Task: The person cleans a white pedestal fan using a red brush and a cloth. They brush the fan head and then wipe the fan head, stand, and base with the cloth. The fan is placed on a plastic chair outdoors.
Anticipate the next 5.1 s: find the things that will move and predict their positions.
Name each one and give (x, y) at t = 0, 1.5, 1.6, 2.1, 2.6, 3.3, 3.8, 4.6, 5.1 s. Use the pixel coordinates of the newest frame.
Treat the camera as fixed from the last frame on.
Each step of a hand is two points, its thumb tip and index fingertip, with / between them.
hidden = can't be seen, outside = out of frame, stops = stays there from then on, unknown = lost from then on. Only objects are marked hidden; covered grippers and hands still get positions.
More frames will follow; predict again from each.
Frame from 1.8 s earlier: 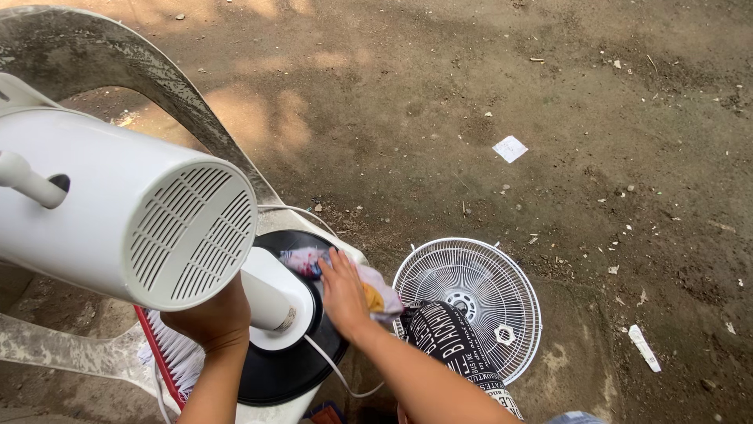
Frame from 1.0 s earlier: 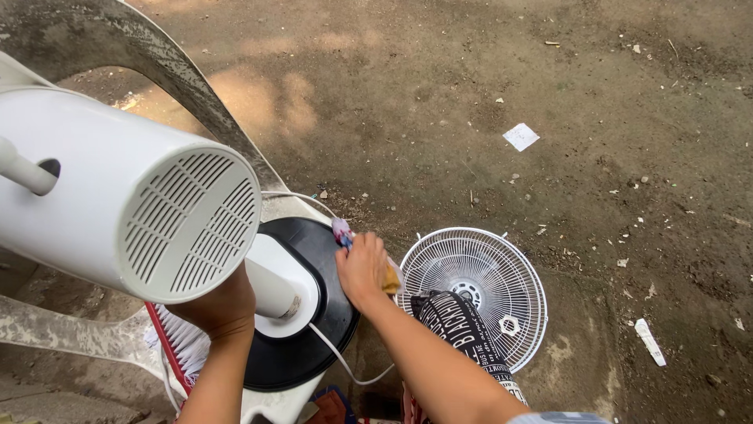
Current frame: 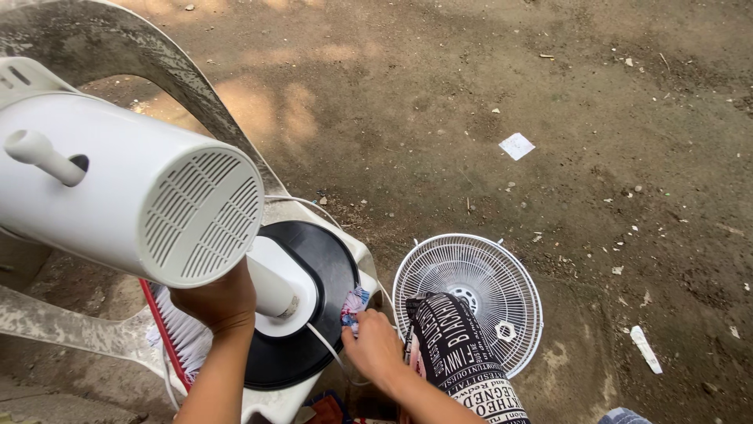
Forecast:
white pedestal fan with black base: (194, 239) (218, 240) (218, 240) (227, 230) (221, 226) stops
floral cloth with yellow patch: (356, 311) (327, 278) (327, 278) (323, 276) (302, 278) (309, 312) (315, 239) (338, 236) (340, 293)
red hand brush: (173, 330) (197, 316) (192, 318) (150, 377) stops
left hand: (223, 238)/(169, 231) (211, 326)/(180, 331) (213, 330)/(177, 331) (269, 312)/(210, 284) (237, 261)/(202, 255) (243, 260)/(205, 256) (244, 262)/(206, 262) (248, 257)/(210, 262) (246, 253)/(211, 253)
right hand: (347, 328)/(357, 325) (284, 346)/(276, 339) (311, 311)/(306, 301) (318, 298)/(317, 271) (319, 299)/(316, 282) (328, 339)/(320, 323) (333, 253)/(328, 244) (345, 259)/(342, 241) (345, 327)/(346, 304)

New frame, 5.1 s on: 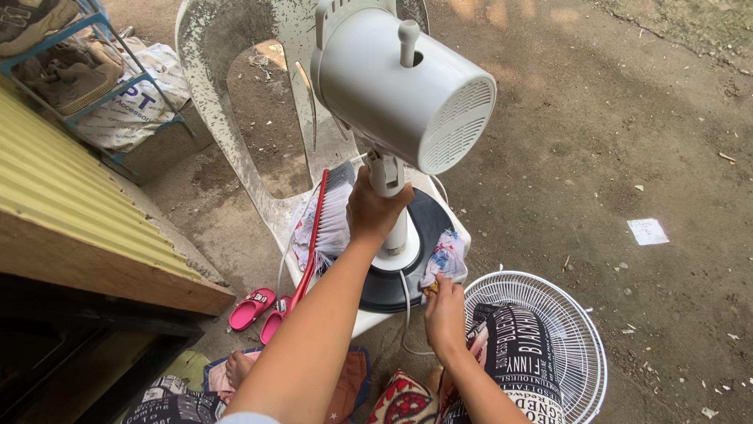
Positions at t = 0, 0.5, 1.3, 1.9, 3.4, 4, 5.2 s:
white pedestal fan with black base: (387, 165) (389, 157) (395, 155) (395, 154) (393, 154) (391, 148) (388, 153)
floral cloth with yellow patch: (445, 260) (430, 263) (390, 280) (429, 243) (450, 247) (443, 233) (455, 246)
left hand: (411, 188)/(383, 178) (420, 162)/(381, 169) (423, 180)/(392, 166) (423, 181)/(390, 166) (421, 178)/(391, 162) stops
right hand: (434, 290)/(441, 274) (433, 293)/(435, 274) (403, 300)/(402, 281) (431, 259)/(438, 245) (440, 267)/(443, 255) (422, 264)/(432, 241) (458, 237)/(462, 224)

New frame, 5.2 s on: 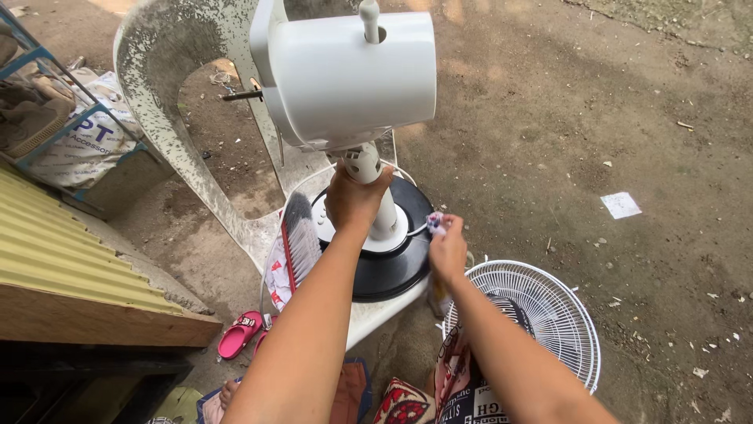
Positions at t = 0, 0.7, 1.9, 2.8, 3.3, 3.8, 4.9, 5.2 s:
white pedestal fan with black base: (360, 157) (361, 156) (361, 161) (425, 159) (368, 153) stops
floral cloth with yellow patch: (438, 241) (427, 270) (437, 304) (411, 259) (403, 272) (399, 287) (377, 300) (354, 295)
left hand: (394, 172)/(360, 163) (390, 170)/(359, 163) (391, 188)/(368, 164) (442, 184)/(416, 171) (398, 177)/(379, 173) stops
right hand: (440, 232)/(443, 218) (438, 276)/(435, 264) (449, 274)/(447, 272) (403, 283)/(408, 258) (379, 291)/(380, 265) (368, 311)/(354, 284) (387, 343)/(377, 322) (329, 335)/(323, 315)

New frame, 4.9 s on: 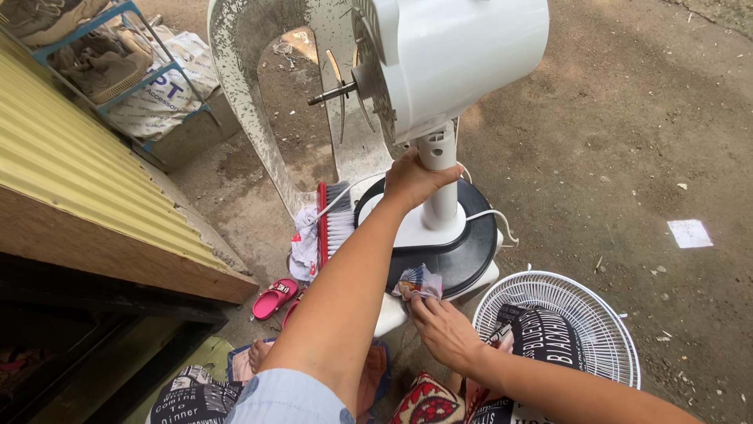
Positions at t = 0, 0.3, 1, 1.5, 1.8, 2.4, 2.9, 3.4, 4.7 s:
white pedestal fan with black base: (437, 141) (435, 138) (434, 138) (431, 135) (431, 138) (434, 140) (484, 151) (487, 156) (452, 140)
floral cloth with yellow patch: (419, 286) (397, 278) (474, 283) (491, 274) (457, 297) (481, 249) (504, 191) (479, 251) (445, 287)
left hand: (460, 172)/(441, 162) (460, 170)/(440, 160) (462, 169)/(437, 157) (461, 168)/(434, 155) (461, 167)/(435, 154) (463, 166)/(435, 155) (500, 181)/(484, 154) (505, 177)/(488, 162) (472, 173)/(456, 171)
right hand: (424, 329)/(416, 308) (369, 312)/(365, 291) (465, 310)/(461, 276) (492, 283)/(491, 261) (445, 314)/(450, 286) (463, 263)/(468, 239) (500, 214)/(492, 188) (466, 278)/(460, 251) (431, 243)/(414, 213)

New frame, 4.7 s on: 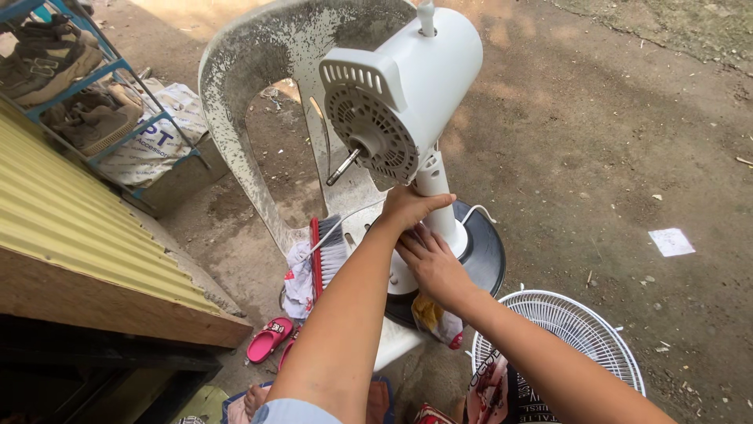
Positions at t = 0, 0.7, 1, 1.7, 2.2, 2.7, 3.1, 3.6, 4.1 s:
floral cloth with yellow patch: (435, 313) (405, 277) (457, 296) (444, 223) (459, 243) (409, 294) (409, 297) (402, 303) (426, 292)
right hand: (417, 270)/(398, 242) (395, 264)/(404, 236) (473, 269)/(467, 262) (452, 217)/(455, 185) (457, 267)/(461, 235) (388, 264)/(373, 246) (403, 291)/(393, 264) (386, 290)/(374, 271) (411, 283)/(405, 256)

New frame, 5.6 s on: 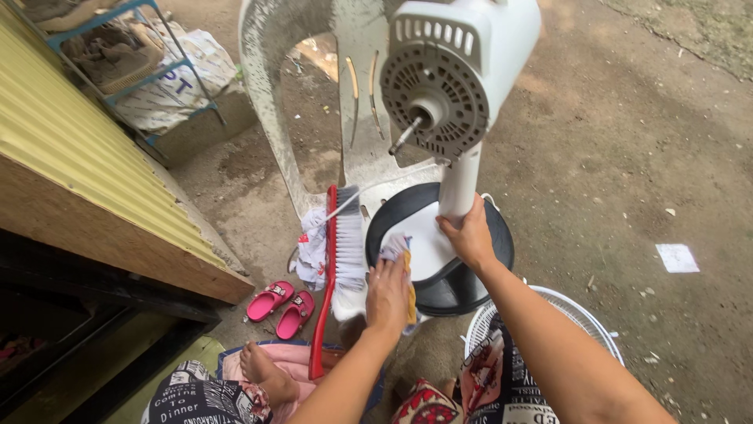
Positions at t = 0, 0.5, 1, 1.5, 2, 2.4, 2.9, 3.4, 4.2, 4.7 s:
floral cloth with yellow patch: (399, 269) (372, 266) (388, 243) (385, 247) (380, 250) (386, 251) (374, 254) (381, 246) (388, 255) (390, 257)
left hand: (405, 276)/(400, 255) (382, 260)/(364, 255) (391, 245)/(396, 234) (387, 250)/(397, 240) (386, 246)/(394, 242) (379, 264)/(393, 258) (380, 245)/(368, 233) (384, 244)/(379, 237) (386, 243)/(380, 240) (383, 251)/(381, 246)
right hand: (439, 220)/(468, 192) (436, 218)/(466, 187) (435, 218)/(464, 187) (434, 217)/(464, 187) (435, 217)/(463, 186) (436, 216)/(463, 187) (435, 221)/(458, 194) (394, 240)/(393, 234) (395, 237)/(398, 233) (397, 243)/(399, 239)

